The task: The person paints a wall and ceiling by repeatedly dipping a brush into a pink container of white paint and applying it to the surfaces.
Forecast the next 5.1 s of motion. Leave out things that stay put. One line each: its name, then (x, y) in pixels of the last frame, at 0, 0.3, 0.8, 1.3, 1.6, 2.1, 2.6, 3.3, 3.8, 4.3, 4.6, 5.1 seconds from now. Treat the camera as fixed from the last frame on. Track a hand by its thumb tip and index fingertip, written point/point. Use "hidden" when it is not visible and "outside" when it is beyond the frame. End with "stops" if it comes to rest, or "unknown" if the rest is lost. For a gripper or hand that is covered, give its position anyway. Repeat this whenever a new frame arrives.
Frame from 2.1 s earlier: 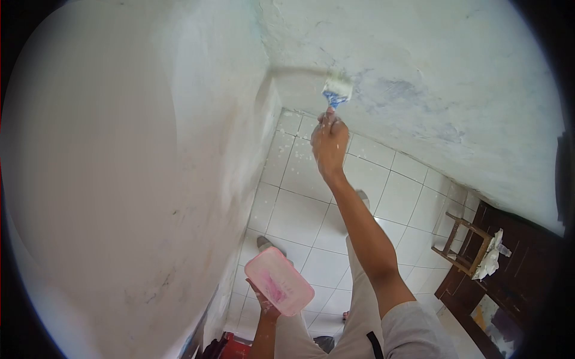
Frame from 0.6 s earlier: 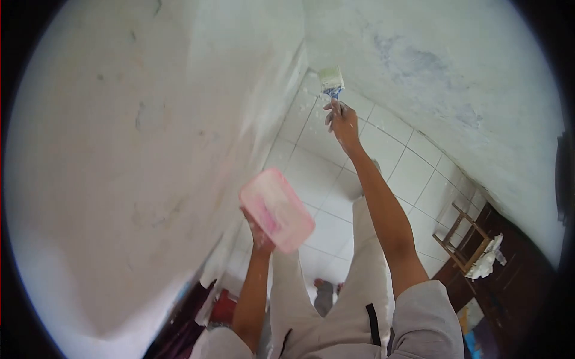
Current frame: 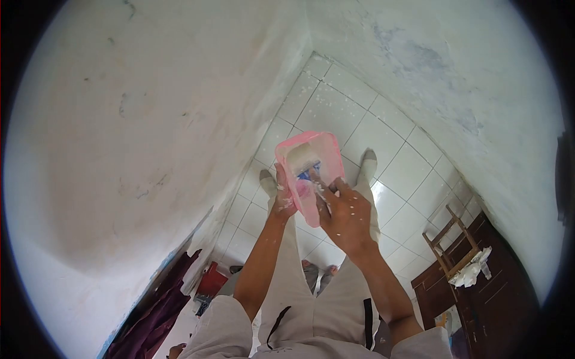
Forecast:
paintbrush with blue handle: (311, 171) (324, 178) (329, 174) (334, 70) (358, 16) (338, 61) (361, 40) (369, 45) (387, 35) (381, 57) (399, 43) (372, 44)
pink plastic paint container: (310, 174) (317, 173) (306, 166) (256, 189) (255, 199) hidden hidden (264, 200) stops
left hand: (270, 162)/(303, 151) (278, 161)/(313, 150) (265, 156)/(301, 143) (225, 183)/(253, 170) (222, 188)/(256, 177) unknown
right hand: (324, 199)/(317, 177) (339, 202)/(334, 183) (343, 188)/(337, 188) (328, 72)/(323, 80) (344, 28)/(335, 41) (336, 61)/(324, 71) (350, 46)/(342, 57) (358, 51)/(346, 61) (375, 45)/(355, 60) (374, 60)/(358, 73) (381, 54)/(367, 61) (366, 50)/(350, 64)

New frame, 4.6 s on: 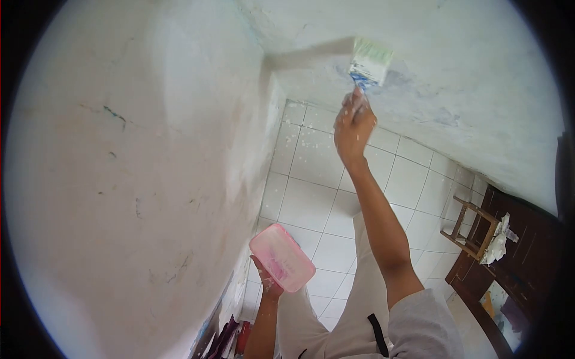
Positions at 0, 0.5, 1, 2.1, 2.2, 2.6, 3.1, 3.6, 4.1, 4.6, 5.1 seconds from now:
paintbrush with blue handle: (364, 77) (340, 85) (311, 105) (308, 72) (300, 51) (299, 89) (286, 41) (289, 97) (295, 70) (285, 51) (290, 92)
right hand: (351, 95)/(341, 105) (336, 93)/(326, 111) (306, 107)/(302, 117) (300, 80)/(293, 95) (289, 67)/(285, 83) (292, 98)/(291, 105) (271, 72)/(282, 58) (288, 111)/(297, 109) (294, 89)/(301, 86) (275, 66)/(268, 75) (278, 94)/(275, 97)

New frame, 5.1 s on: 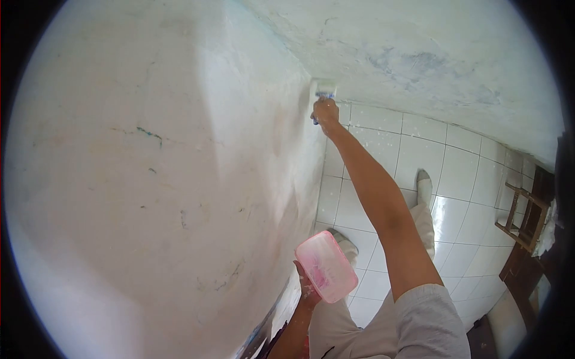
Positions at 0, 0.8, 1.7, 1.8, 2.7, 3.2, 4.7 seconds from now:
paintbrush with blue handle: (325, 94) (319, 81) (328, 70) (325, 88) (388, 230) (383, 213) (355, 242)
pink plastic paint container: (328, 266) (327, 267) (326, 266) (322, 256) (370, 223) (345, 230) (354, 245)
right hand: (314, 98)/(312, 101) (312, 83)/(305, 90) (325, 77)/(320, 96) (328, 100)/(329, 120) (404, 237)/(405, 228) (394, 224)/(397, 231) (376, 254)/(369, 239)

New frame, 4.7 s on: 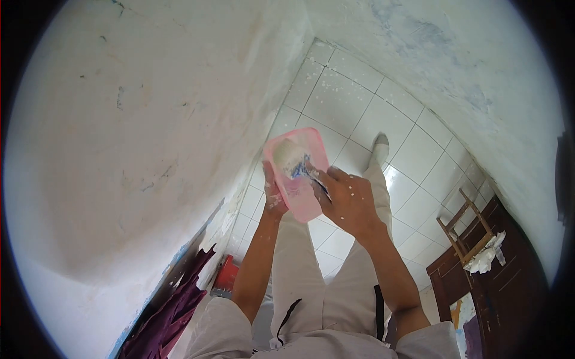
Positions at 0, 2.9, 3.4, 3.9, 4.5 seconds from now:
paintbrush with blue handle: (301, 167) (317, 6) outside outside (345, 23)
pink plastic paint container: (298, 173) (268, 167) stops
left hand: (260, 162)/(290, 148) (235, 154)/(267, 143) unknown
right hand: (320, 186)/(317, 168) (317, 24)/(323, 21) (300, 1)/(307, 3) (331, 17)/(333, 16) (346, 37)/(348, 43)

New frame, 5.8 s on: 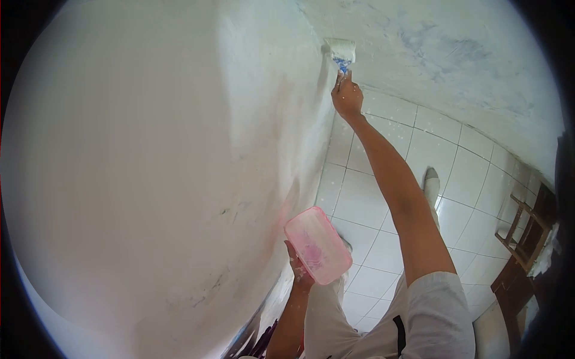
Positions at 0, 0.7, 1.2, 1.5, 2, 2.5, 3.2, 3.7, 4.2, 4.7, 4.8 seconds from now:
paintbrush with blue handle: (342, 63) (380, 177) (372, 236) (380, 225) (394, 230) (404, 225) (357, 114) (327, 51) (341, 86) (336, 61) (346, 62)
pink plastic paint container: hidden (326, 226) (364, 216) (367, 217) (373, 219) (369, 220) (328, 225) hidden hidden hidden (325, 237)
right hand: (335, 85)/(346, 71) (387, 190)/(392, 189) (389, 251)/(388, 242) (402, 248)/(395, 229) (415, 246)/(413, 228) (422, 226)/(424, 219) (357, 124)/(356, 128) (323, 67)/(323, 75) (336, 94)/(340, 96) (330, 78)/(330, 82) (334, 79)/(338, 78)

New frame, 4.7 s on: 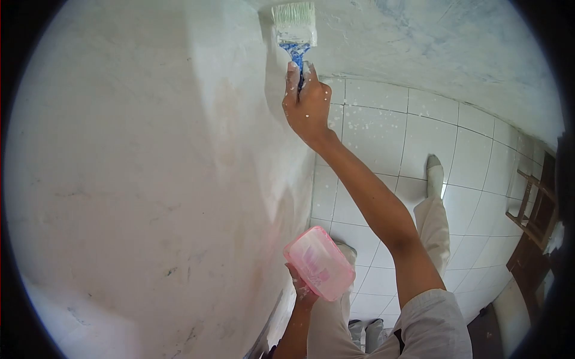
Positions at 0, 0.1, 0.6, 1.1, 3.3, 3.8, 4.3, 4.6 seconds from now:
paintbrush with blue handle: (296, 48) (311, 47) (337, 80) (328, 71) (360, 76) (358, 95) (369, 79) (366, 86)
pink plastic paint container: hidden (318, 263) hidden hidden (328, 247) hidden hidden hidden
right hand: (291, 72)/(294, 77) (300, 72)/(305, 70) (328, 89)/(328, 95) (324, 89)/(331, 79) (358, 83)/(350, 97) (354, 98)/(354, 105) (365, 92)/(362, 96) (362, 95)/(362, 100)

